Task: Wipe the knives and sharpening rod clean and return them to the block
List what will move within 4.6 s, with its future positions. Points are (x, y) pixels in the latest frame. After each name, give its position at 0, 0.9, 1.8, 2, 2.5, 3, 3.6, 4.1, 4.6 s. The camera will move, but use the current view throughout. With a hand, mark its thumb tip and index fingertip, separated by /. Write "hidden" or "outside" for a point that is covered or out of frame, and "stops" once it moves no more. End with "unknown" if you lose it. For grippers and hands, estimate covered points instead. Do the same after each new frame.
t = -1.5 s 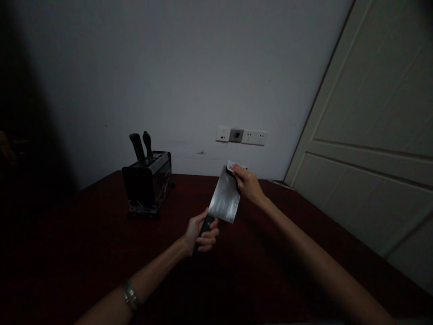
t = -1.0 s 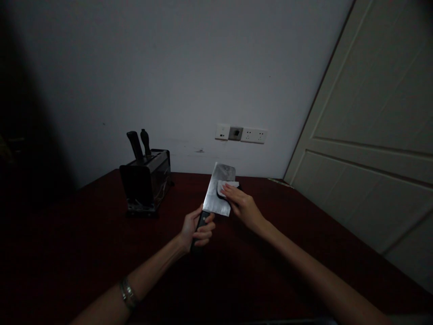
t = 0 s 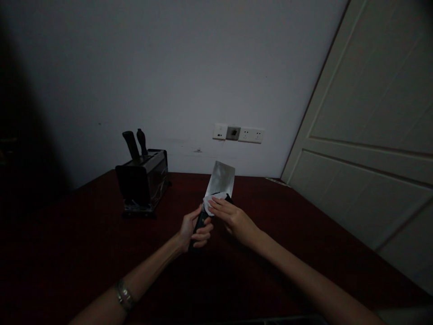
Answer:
steel cleaver with black handle: (215, 196) (207, 191) (207, 188) (207, 188) (206, 187) (211, 187) (225, 180) (229, 183) (225, 184)
white and black wiping cloth: (216, 202) (233, 215) (242, 219) (242, 219) (242, 219) (242, 219) (242, 219) (242, 219) hidden
left hand: (203, 205)/(206, 223) (198, 197)/(204, 213) (209, 201)/(212, 209) (215, 212)/(214, 211) (220, 217)/(219, 207) (224, 219)/(222, 210) (214, 208)/(221, 207) (232, 216)/(233, 211) (208, 188)/(207, 187)
right hand: (223, 219)/(205, 208) (231, 218)/(226, 214) (216, 200)/(207, 215) (213, 202)/(205, 211) (217, 203)/(210, 203) (221, 200)/(210, 207) (237, 195)/(227, 211) (240, 195)/(233, 212) (236, 197)/(232, 215)

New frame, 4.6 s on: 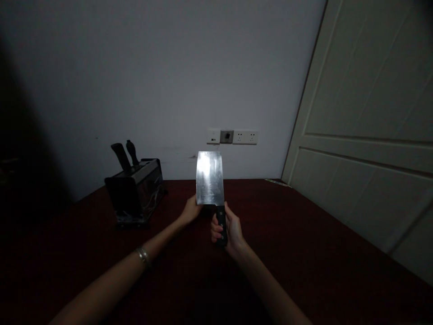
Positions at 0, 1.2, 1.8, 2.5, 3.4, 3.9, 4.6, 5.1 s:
steel cleaver with black handle: (212, 190) (201, 204) (204, 204) (203, 204) (204, 200) (200, 205) (201, 204) (198, 206)
white and black wiping cloth: hidden (193, 169) (202, 175) (200, 178) (202, 183) (191, 170) (190, 170) (186, 168)
left hand: (199, 194)/(198, 193) (209, 184)/(208, 166) (216, 193)/(216, 174) (215, 195)/(216, 176) (212, 207)/(218, 184) (205, 189)/(207, 170) (203, 186)/(204, 168) (197, 188)/(201, 168)
right hand: (224, 203)/(218, 222) (213, 215)/(207, 236) (215, 212)/(208, 235) (215, 214)/(209, 235) (217, 210)/(211, 233) (215, 213)/(210, 237) (214, 214)/(211, 239) (211, 216)/(208, 242)

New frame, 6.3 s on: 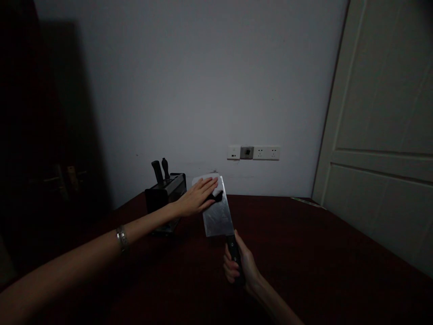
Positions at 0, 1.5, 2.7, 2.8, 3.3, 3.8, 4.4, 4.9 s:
steel cleaver with black handle: (220, 221) (223, 220) (221, 220) (222, 221) (223, 218) (228, 215) stops
white and black wiping cloth: (208, 188) (221, 200) (217, 184) (216, 183) (211, 183) (215, 197) (223, 224) (222, 221)
left hand: (213, 203)/(220, 185) (216, 214)/(234, 204) (211, 194)/(227, 181) (210, 193)/(225, 180) (207, 192)/(219, 178) (206, 207)/(222, 195) (213, 235)/(229, 230) (212, 230)/(229, 228)
right hand: (235, 230)/(232, 258) (237, 229)/(234, 256) (237, 228)/(233, 256) (237, 228)/(233, 256) (237, 228)/(234, 256) (242, 226)/(239, 252) stops

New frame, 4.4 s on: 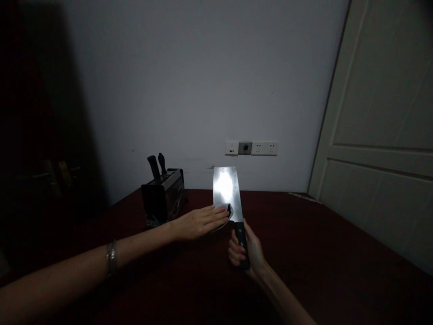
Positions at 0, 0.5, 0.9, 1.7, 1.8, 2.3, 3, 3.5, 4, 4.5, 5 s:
steel cleaver with black handle: (229, 207) (227, 208) (223, 211) (224, 213) (226, 211) (226, 209) (224, 213) stops
white and black wiping cloth: (223, 217) (222, 214) (216, 180) (222, 184) (228, 191) (235, 205) (220, 179) (231, 206) (236, 209) (238, 211) (226, 193)
left hand: (213, 228)/(229, 223) (212, 223)/(230, 220) (215, 187)/(228, 178) (226, 195)/(233, 182) (230, 203)/(237, 188) (234, 216)/(244, 199) (223, 188)/(227, 173) (228, 219)/(241, 203) (233, 221)/(245, 205) (234, 222)/(248, 213) (228, 194)/(235, 191)

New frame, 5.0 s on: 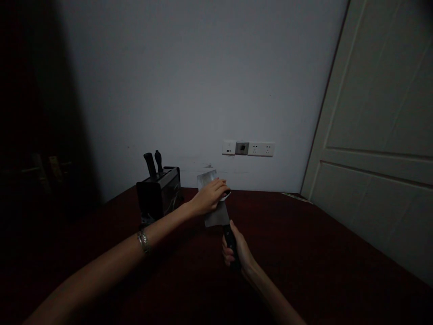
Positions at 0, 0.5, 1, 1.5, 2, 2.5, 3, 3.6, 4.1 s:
steel cleaver with black handle: (218, 213) (222, 206) (224, 205) stops
white and black wiping cloth: (221, 193) (198, 191) (197, 203) (196, 202) (199, 199) (203, 199) (226, 205) (229, 206) (231, 209)
left hand: (223, 195)/(231, 192) (198, 189)/(202, 184) (193, 200)/(197, 196) (192, 198)/(195, 194) (195, 196)/(199, 192) (201, 198)/(206, 192) (222, 219)/(233, 214) (225, 221)/(237, 215) (225, 222)/(239, 218)
right hand: (231, 220)/(227, 245) (236, 218)/(229, 239) (236, 217)/(230, 236) (232, 219)/(230, 234) (221, 227)/(227, 235) (221, 228)/(223, 236) (221, 228)/(225, 234) (220, 230)/(223, 235) (219, 231)/(222, 236)

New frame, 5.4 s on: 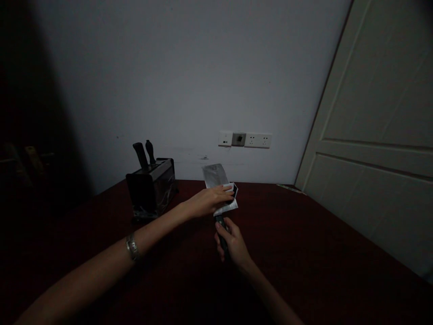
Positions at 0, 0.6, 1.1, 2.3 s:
steel cleaver with black handle: (221, 200) (229, 198) (224, 195) (210, 191)
white and black wiping cloth: (229, 193) (204, 220) (190, 222) (190, 222)
left hand: (225, 205)/(237, 201) (205, 225)/(213, 214) (201, 192)/(207, 187) (203, 187)/(222, 174)
right hand: (215, 222)/(219, 229) (223, 215)/(223, 222) (222, 206)/(221, 212) (210, 174)/(196, 180)

